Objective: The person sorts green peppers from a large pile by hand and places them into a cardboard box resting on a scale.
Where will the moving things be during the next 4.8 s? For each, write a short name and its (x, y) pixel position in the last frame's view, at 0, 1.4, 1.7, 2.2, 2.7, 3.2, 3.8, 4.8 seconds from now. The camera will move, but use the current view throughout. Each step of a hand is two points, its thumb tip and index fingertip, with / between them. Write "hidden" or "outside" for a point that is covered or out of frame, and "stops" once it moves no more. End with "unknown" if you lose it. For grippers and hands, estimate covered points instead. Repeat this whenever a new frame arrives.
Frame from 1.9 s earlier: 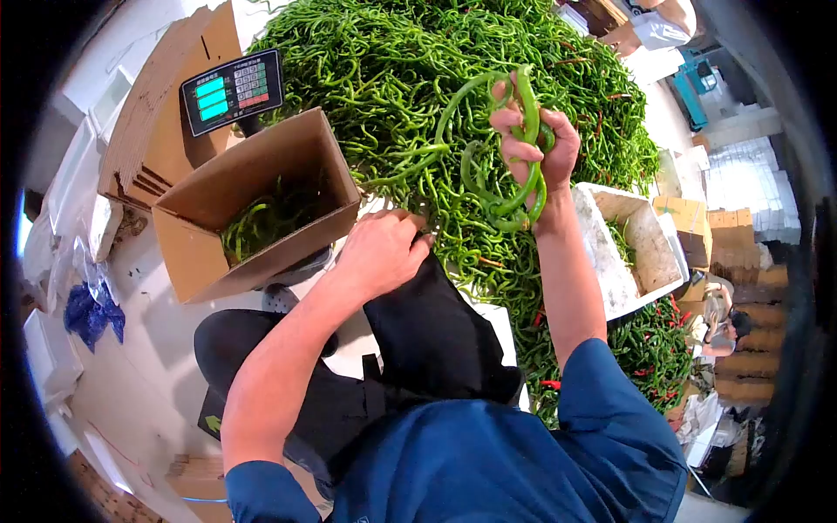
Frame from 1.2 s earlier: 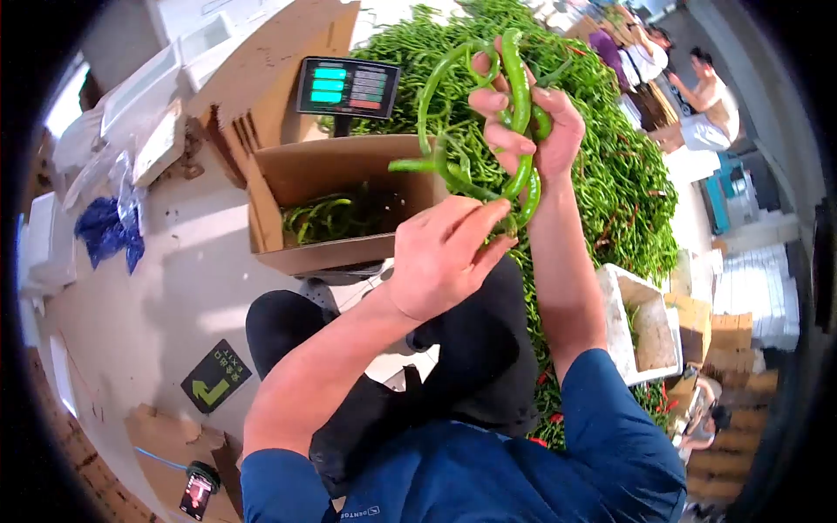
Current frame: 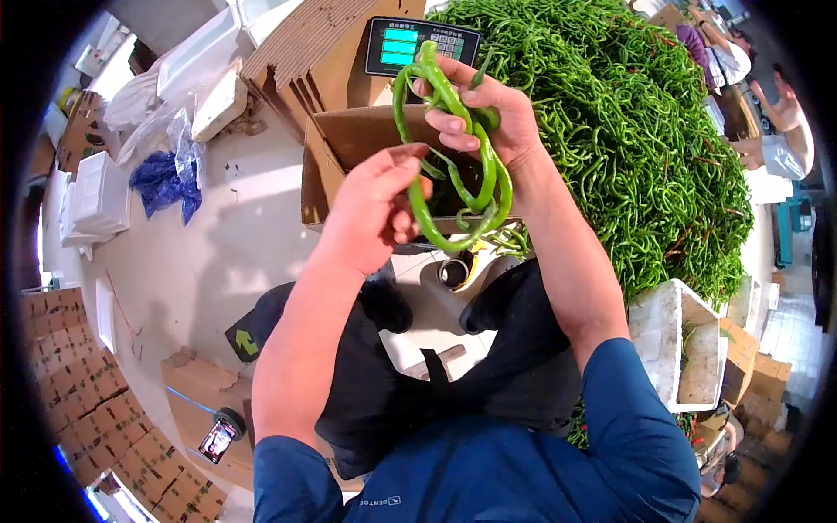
bunch of green peppers: (460, 141) (444, 171) hidden hidden hidden hidden hidden hidden
curved green pepper: (442, 241) (497, 291) (524, 197) (712, 335) hidden hidden hidden hidden
bunch of green peppers: hidden hidden hidden hidden hidden (578, 220) (591, 234) (711, 237)
left hand: (411, 158)/(423, 155) (478, 268)/(490, 268) (496, 163)/(501, 150) (597, 245)/(596, 209) (571, 243)/(571, 244) (583, 255)/(582, 240) (588, 255)/(589, 242) (588, 260)/(585, 251)
right hand: (473, 94)/(429, 64) (447, 144)/(435, 105) (533, 223)/(525, 178) (704, 338)/(717, 328) (563, 237)/(574, 216) (563, 246)/(570, 226) (585, 261)/(579, 247) (715, 235)/(718, 217)

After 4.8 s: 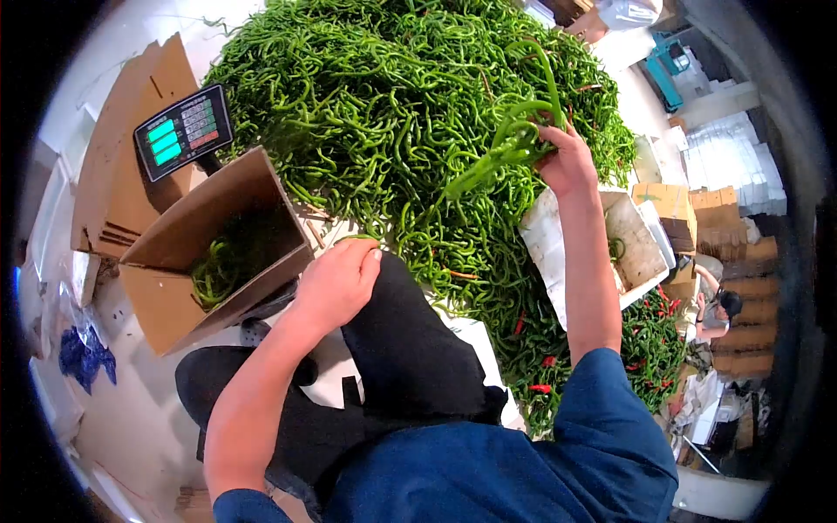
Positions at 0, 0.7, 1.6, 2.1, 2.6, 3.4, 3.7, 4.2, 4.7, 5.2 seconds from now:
bunch of green peppers: (521, 137) (69, 176) (86, 334) (131, 302) (171, 269) (177, 292) (173, 305) hidden hidden hidden
long wavy green pepper: hidden hidden hidden (165, 251) (169, 234) (132, 208) (161, 204) (347, 167) hidden hidden
left hand: (373, 255)/(373, 244) (323, 333)/(312, 325) (132, 275)/(140, 268) (144, 258)/(148, 257) (129, 248)/(132, 240) (94, 262)/(99, 253) (119, 245)/(123, 235) (264, 204)/(264, 169) (184, 222)/(186, 207) (217, 218)/(222, 208)
right hand: (541, 128)/(536, 106) outside (147, 267)/(141, 231) (194, 250)/(189, 232) (214, 214)/(214, 219) (227, 262)/(211, 233) (224, 180)/(215, 176) (426, 106)/(404, 112) (591, 238)/(590, 231) (367, 240)/(369, 224)

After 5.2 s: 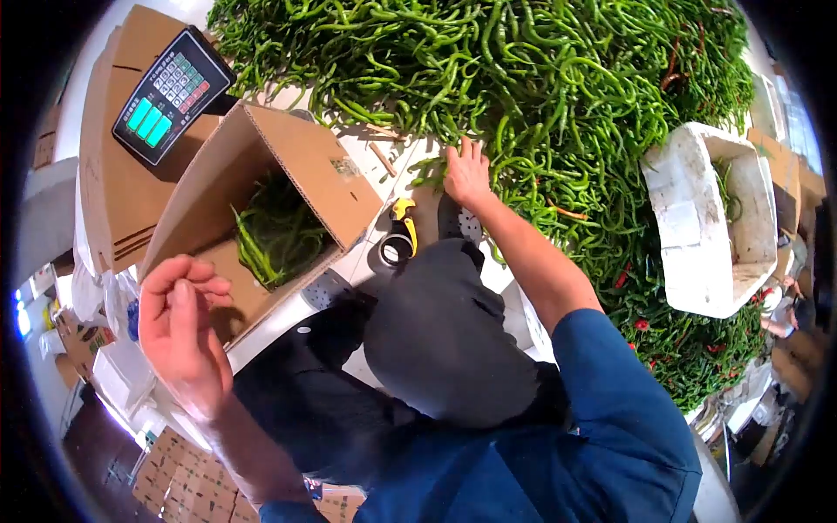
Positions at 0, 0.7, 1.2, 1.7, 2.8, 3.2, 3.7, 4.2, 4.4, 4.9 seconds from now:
bunch of green peppers: hidden hidden hidden hidden (494, 200) (496, 205) (597, 186) (348, 158) (214, 219) (132, 292)
left hand: (178, 288)/(183, 257) (242, 288)/(247, 269) (265, 291)/(265, 267) (265, 306)/(258, 279) (284, 320)/(284, 304) (306, 309)/(311, 292) (349, 323)/(351, 302) (349, 349)/(334, 335) (304, 421)/(275, 412) (107, 362)/(97, 331)
right hand: (450, 170)/(452, 147) (497, 157)/(498, 138) (464, 167)/(457, 157) (484, 160)/(487, 140) (494, 201)/(504, 188) (501, 200)/(507, 192) (610, 184)/(605, 170) (336, 127)/(264, 114) (166, 211)/(139, 214) (100, 287)/(98, 286)

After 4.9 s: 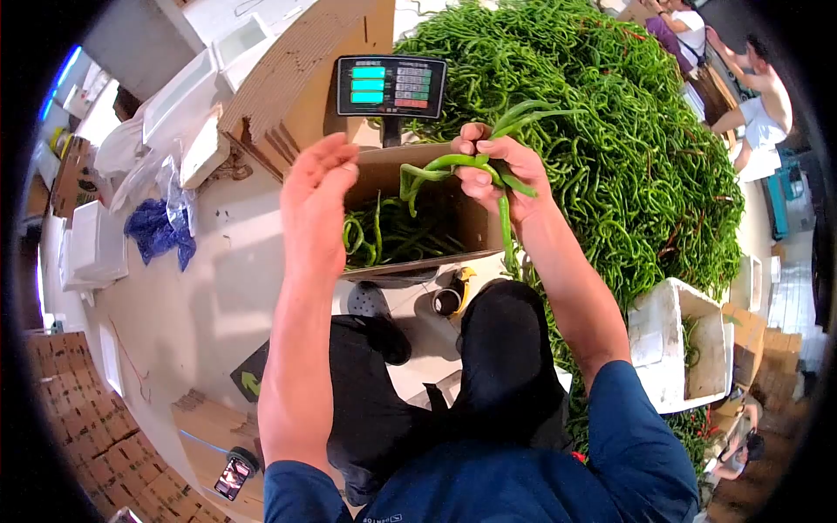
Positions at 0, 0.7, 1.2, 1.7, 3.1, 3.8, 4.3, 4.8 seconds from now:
bunch of green peppers: (477, 163) (411, 171) (416, 228) hidden hidden hidden hidden hidden
small green pepper: hidden (423, 183) (473, 164) (704, 344) hidden hidden hidden hidden
left hand: (349, 163)/(349, 141) (359, 166)/(364, 151) (358, 146)/(360, 137) (497, 226)/(498, 214) (569, 290)/(569, 278) (570, 295)/(573, 285) (553, 297)/(553, 287) (541, 302)/(539, 295)
right hand: (486, 143)/(470, 138) (392, 160)/(386, 158) (454, 162)/(449, 164) (694, 349)/(690, 354) (546, 303)/(553, 301) (615, 290)/(611, 289) (609, 291)/(606, 278) (585, 307)/(585, 301)

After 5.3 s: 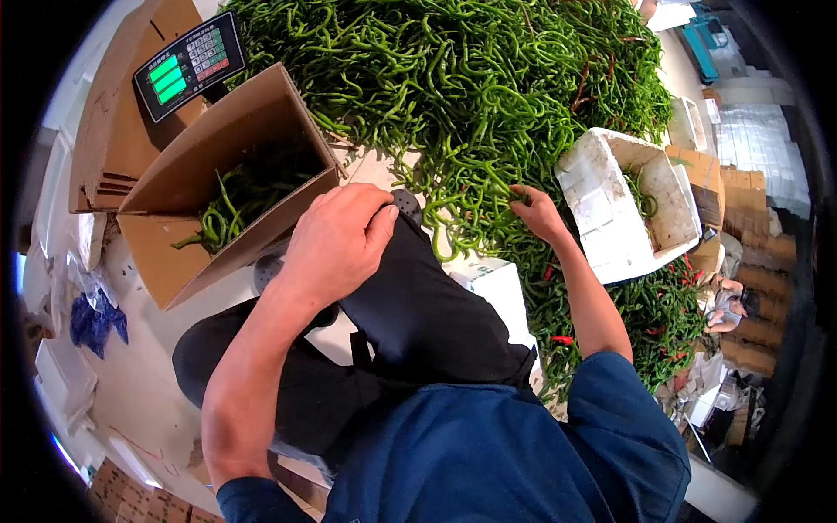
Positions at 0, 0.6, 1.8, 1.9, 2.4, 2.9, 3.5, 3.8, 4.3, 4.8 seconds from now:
bunch of curly green peppers: hidden (468, 175) (346, 50) (258, 65) (133, 218) (147, 209) (154, 184) (159, 186) (169, 169) (184, 160)
long green pepper with brownish tip: hidden hidden (417, 41) (334, 27) (155, 169) (171, 160) (156, 160) (146, 179) (117, 216) (124, 223)
left hand: (387, 213)/(385, 201) (393, 209)/(390, 194) (408, 228)/(392, 221) (409, 225)/(388, 223) (369, 247)/(370, 232) (362, 239)/(362, 229) (150, 178)/(142, 177) (119, 205)/(120, 191) (87, 231)/(85, 210) (89, 227)/(89, 212)
right hand: (513, 204)/(511, 188) (481, 188)/(480, 175) (442, 23)/outside (347, 2)/outside (139, 145)/(139, 149) (152, 137)/(158, 147) (163, 158)/(159, 151) (172, 136)/(169, 135) (191, 103)/(188, 112) (208, 75)/(192, 113)

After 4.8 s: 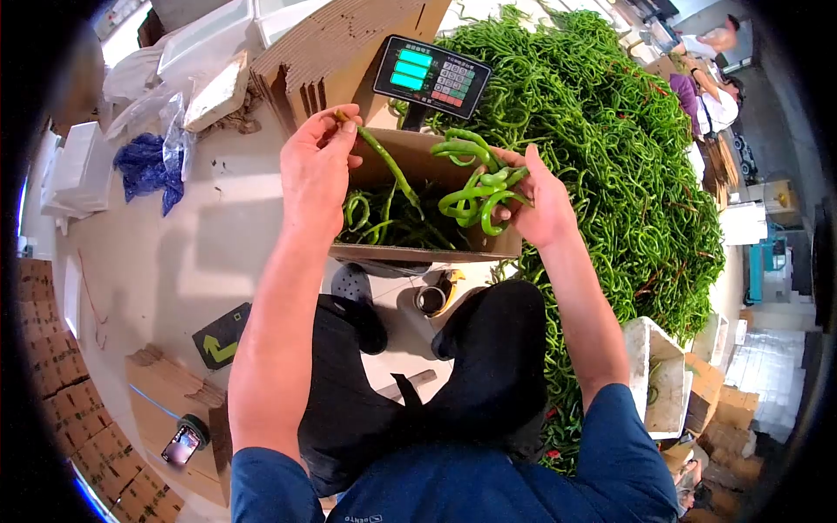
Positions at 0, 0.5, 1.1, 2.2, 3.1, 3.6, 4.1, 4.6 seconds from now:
bunch of curly green peppers: (481, 180) (468, 196) (451, 191) (448, 214) hidden hidden hidden hidden
long green pepper with brownish tip: (388, 161) (388, 163) (379, 156) (438, 177) (551, 223) (545, 246) hidden hidden
left hand: (351, 122)/(356, 110) (345, 124)/(350, 115) (336, 121)/(339, 110) (394, 126)/(395, 115) (537, 157)/(537, 145) (516, 162)/(525, 152) (392, 131)/(359, 104) (563, 350)/(575, 324)
right hand: (530, 146)/(489, 149) (486, 188)/(472, 169) (461, 207)/(456, 183) (490, 178)/(470, 186) (538, 293)/(541, 279) (532, 318)/(529, 304) (629, 188)/(633, 171) (517, 374)/(525, 367)

